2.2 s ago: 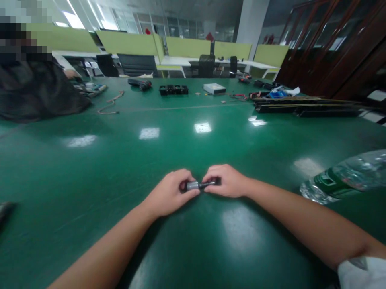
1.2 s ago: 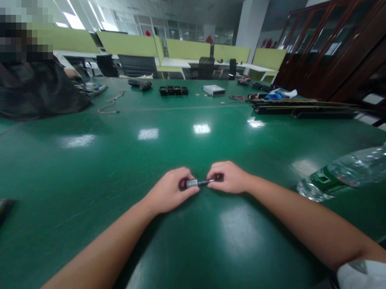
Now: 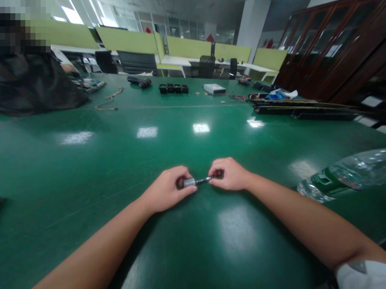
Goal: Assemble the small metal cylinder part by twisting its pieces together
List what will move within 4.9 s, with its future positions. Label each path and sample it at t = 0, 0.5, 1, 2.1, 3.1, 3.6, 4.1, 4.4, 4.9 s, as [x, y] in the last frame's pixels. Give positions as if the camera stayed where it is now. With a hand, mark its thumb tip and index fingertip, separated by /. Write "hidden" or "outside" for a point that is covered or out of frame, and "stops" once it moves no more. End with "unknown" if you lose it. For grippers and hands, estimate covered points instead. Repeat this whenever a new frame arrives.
glossy black cylinder cap: [215, 176] [210, 179] [209, 180] [209, 181] [211, 181] [214, 179] [215, 177] [222, 171] [219, 176]
right hand: [211, 182]/[211, 180] [206, 185]/[200, 181] [204, 187]/[198, 182] [205, 187]/[201, 185] [207, 186]/[207, 185] [209, 185]/[210, 184] [212, 182]/[212, 181] [218, 177]/[219, 177] [216, 181]/[216, 180]

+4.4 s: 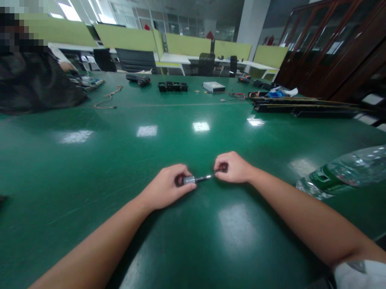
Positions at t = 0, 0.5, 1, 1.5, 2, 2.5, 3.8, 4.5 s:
glossy black cylinder cap: [221, 169] [218, 174] [210, 179] stops
right hand: [217, 175]/[217, 175] [215, 179]/[215, 178] [206, 185]/[202, 181] stops

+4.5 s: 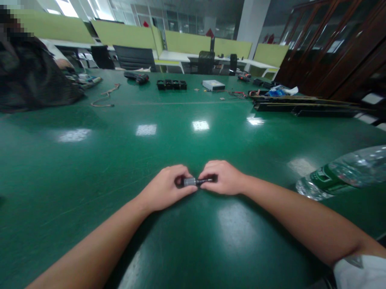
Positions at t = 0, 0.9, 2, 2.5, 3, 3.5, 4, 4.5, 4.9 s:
right hand: [202, 187]/[199, 183] [208, 183]/[207, 181] [205, 185]/[199, 180] [202, 187]/[198, 183] [202, 187]/[198, 183] [203, 186]/[198, 183] [205, 185]/[201, 184] [204, 186]/[203, 183] [208, 184]/[208, 182]

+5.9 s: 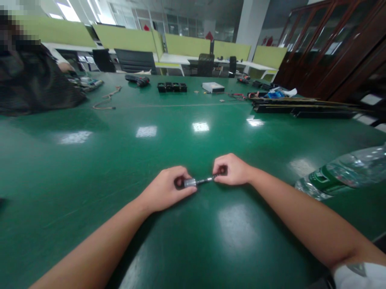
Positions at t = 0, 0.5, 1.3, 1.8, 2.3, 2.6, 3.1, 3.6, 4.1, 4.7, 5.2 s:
glossy black cylinder cap: [220, 173] [207, 181] stops
right hand: [216, 180]/[216, 178] [202, 188]/[198, 184] stops

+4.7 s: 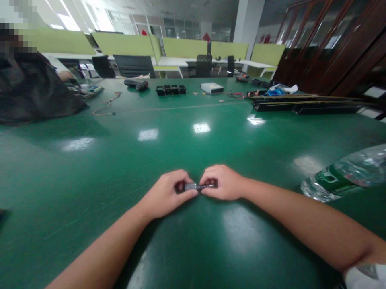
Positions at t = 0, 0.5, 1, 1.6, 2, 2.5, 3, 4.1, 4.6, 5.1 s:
glossy black cylinder cap: [208, 185] [209, 185] [215, 183] [218, 181] [210, 184] [209, 185] [209, 185] [210, 187] [212, 186] [214, 185]
right hand: [204, 192]/[202, 189] [205, 191]/[202, 190] [211, 189]/[210, 188] [214, 186]/[213, 186] [207, 190]/[201, 187] [205, 192]/[199, 188] [205, 193]/[199, 188] [204, 195]/[203, 190] [208, 192]/[207, 189] [209, 191]/[209, 188]

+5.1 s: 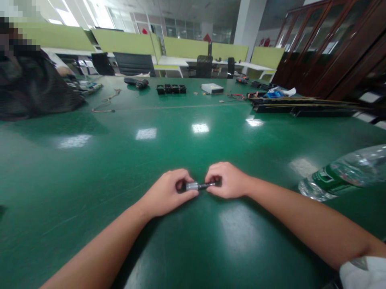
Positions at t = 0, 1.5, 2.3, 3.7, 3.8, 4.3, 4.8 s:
right hand: [209, 189]/[209, 187] [206, 189]/[203, 185] [204, 193]/[200, 188] [206, 191]/[205, 188] [206, 191]/[206, 188] [207, 190]/[207, 186] [210, 188]/[209, 186]

